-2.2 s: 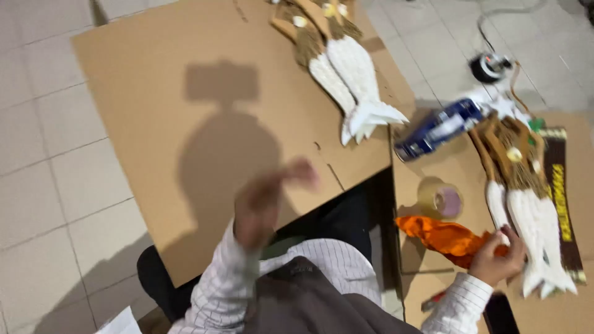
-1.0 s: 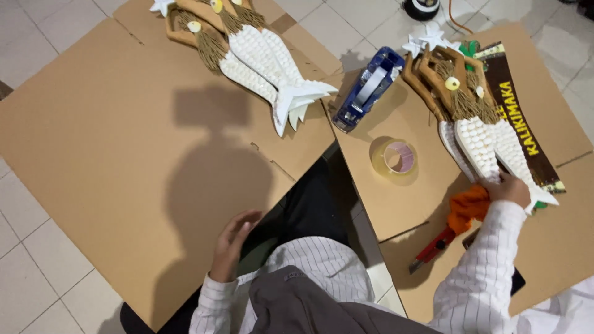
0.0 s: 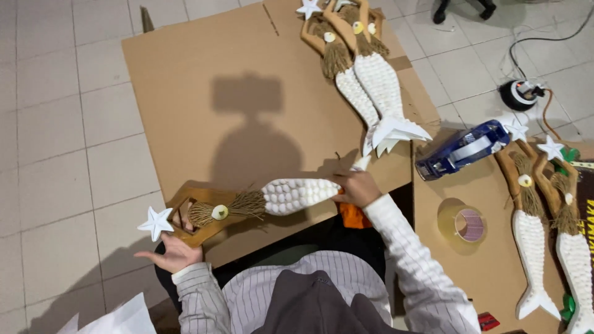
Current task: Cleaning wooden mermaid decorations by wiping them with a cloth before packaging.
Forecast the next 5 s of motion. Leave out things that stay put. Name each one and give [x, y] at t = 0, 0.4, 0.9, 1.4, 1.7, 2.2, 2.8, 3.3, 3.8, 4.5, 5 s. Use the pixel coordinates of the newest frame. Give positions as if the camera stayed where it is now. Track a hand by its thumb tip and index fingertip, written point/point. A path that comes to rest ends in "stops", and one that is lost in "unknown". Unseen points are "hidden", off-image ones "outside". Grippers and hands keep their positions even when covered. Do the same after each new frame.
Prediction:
wooden mermaid with white tail and star: [269, 199] [265, 189] [271, 187] [272, 187] [273, 185] [272, 186] [273, 184] [279, 195] [280, 194] [275, 196] [285, 192]
orange cloth: [353, 214] [348, 203] [289, 175] [288, 171] [345, 189] [309, 164] [305, 160] [292, 190] [179, 205] [164, 218] [169, 223]
left hand: [134, 259]/[162, 236] [163, 228]/[166, 216] [172, 219]/[167, 209] [172, 218]/[168, 209] [173, 218]/[168, 208] [169, 218]/[166, 207] [172, 218]/[169, 207] [170, 219]/[168, 207] [154, 236]/[169, 216] [167, 226]/[171, 238] [203, 221]/[199, 218]
right hand: [328, 199]/[329, 179] [322, 178]/[317, 158] [310, 141]/[309, 140] [300, 173]/[296, 169] [351, 168]/[340, 156] [294, 180]/[302, 156] [301, 176]/[299, 156] [295, 197]/[290, 200] [199, 210]/[170, 202] [174, 228]/[150, 227] [181, 229]/[163, 235]

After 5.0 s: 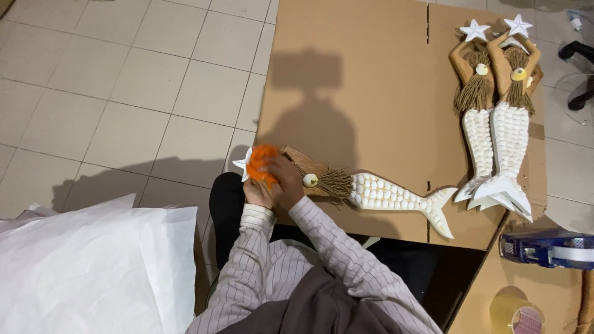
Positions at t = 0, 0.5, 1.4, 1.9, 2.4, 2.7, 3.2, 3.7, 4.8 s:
orange cloth: [263, 162] [265, 180] [265, 139] [262, 158] [248, 164] [268, 166] [262, 141] [252, 160] [267, 147]
left hand: [264, 173]/[265, 170] [257, 167]/[262, 178] [234, 176]/[252, 160] [232, 176]/[257, 161] [237, 171]/[246, 160] [231, 176]/[255, 157] [262, 159]/[267, 154] [268, 163]/[269, 159] [258, 155]/[261, 152]
right hand: [269, 173]/[253, 170] [273, 194]/[263, 193] [276, 156]/[262, 137] [273, 160]/[257, 153] [272, 173]/[255, 167] [285, 166]/[269, 161] [270, 152]/[258, 136] [251, 159]/[244, 158] [276, 161]/[267, 154]

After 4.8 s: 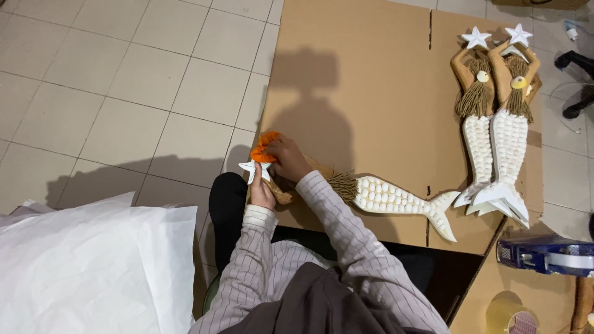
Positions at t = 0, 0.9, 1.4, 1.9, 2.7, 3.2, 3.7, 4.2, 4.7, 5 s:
orange cloth: [265, 148] [278, 145] [328, 159] [316, 153] [292, 152] [271, 178] [301, 216] [283, 194] [343, 196] [400, 186]
left hand: [257, 155]/[259, 153] [253, 157]/[269, 154] [252, 156]/[265, 150] [250, 157]/[263, 147] [229, 173]/[249, 157] [226, 170]/[269, 156] [232, 164]/[260, 146] [267, 152]/[266, 147] [266, 159]/[263, 146] [263, 150]/[242, 148]
right hand: [274, 162]/[265, 154] [296, 156]/[277, 144] [343, 175]/[326, 170] [319, 173]/[305, 164] [303, 162]/[292, 151] [270, 199]/[267, 195] [309, 219]/[302, 224] [294, 212]/[280, 203] [358, 219]/[348, 203] [403, 211]/[399, 187]

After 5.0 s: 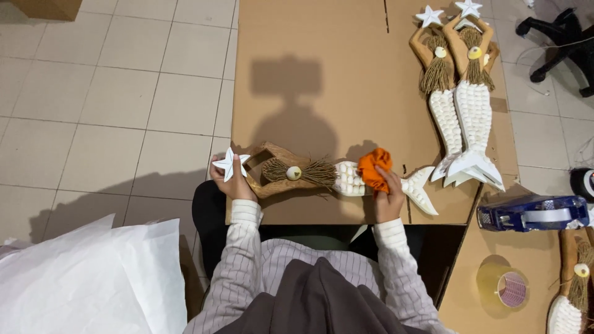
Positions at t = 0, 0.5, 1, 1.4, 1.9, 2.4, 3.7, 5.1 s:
orange cloth: [375, 168] [375, 158] [372, 159] [373, 158] [300, 134] [301, 160] [308, 149] [313, 150]
left hand: [238, 152]/[216, 154] [240, 148]/[217, 139] [306, 179]/[299, 155] [302, 175]/[299, 154] [295, 167]/[295, 158] [295, 166]/[299, 153] [298, 168]/[297, 156] [301, 162]/[299, 156]
right hand: [382, 192]/[374, 169] [380, 179]/[374, 156] [378, 180]/[371, 160] [376, 177]/[371, 155] [306, 155]/[299, 135] [294, 193]/[287, 183] [313, 187]/[305, 167] [303, 186]/[300, 168]

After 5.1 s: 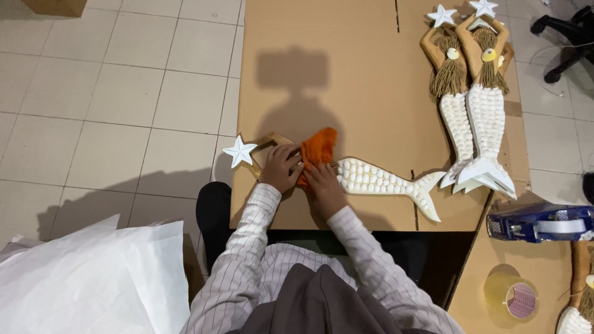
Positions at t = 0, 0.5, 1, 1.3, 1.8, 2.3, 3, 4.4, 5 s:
orange cloth: [317, 152] [328, 162] [368, 184] [355, 165] [316, 166] [352, 178] [320, 172] [404, 180] [369, 143]
left hand: [305, 164]/[304, 158] [305, 163]/[305, 157] [304, 164]/[305, 157] [306, 167]/[305, 159] [303, 170]/[305, 161] [308, 170]/[303, 160] [305, 165]/[300, 158] [314, 182]/[309, 158] [312, 182]/[307, 154]
right hand: [307, 188]/[304, 170] [331, 198]/[327, 185] [394, 193]/[376, 174] [336, 179]/[342, 156] [301, 176]/[299, 167] [354, 186]/[344, 180] [308, 171]/[314, 163] [401, 183]/[396, 171] [364, 146]/[365, 134]

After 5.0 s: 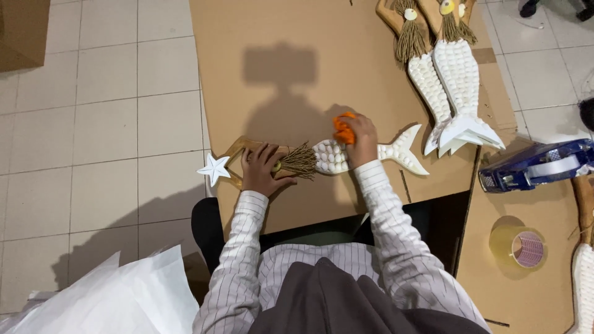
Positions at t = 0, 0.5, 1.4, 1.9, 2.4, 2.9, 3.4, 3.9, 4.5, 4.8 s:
wooden mermaid with white tail and star: [316, 159] [315, 159] [314, 155] [315, 154] [316, 154] [297, 147] [296, 149] [297, 149] [298, 150] [302, 153]
orange cloth: [344, 128] [362, 147] [403, 127] [413, 124] [436, 114] [391, 114] [397, 142] [393, 160] [407, 170] [367, 165]
left hand: [297, 180]/[285, 153] [296, 177]/[285, 154] [295, 176]/[284, 153] [295, 174]/[284, 152] [294, 175]/[283, 153] [277, 171]/[265, 148] [278, 172]/[265, 149] [279, 172]/[266, 149] [281, 174]/[267, 152] [286, 178]/[271, 157]
right hand: [340, 132]/[338, 120] [365, 147]/[361, 137] [408, 127]/[399, 123] [415, 128]/[418, 118] [436, 115]/[444, 107] [393, 116]/[398, 105] [387, 144]/[388, 133] [399, 158]/[405, 143] [407, 167]/[417, 163] [367, 164]/[369, 154]

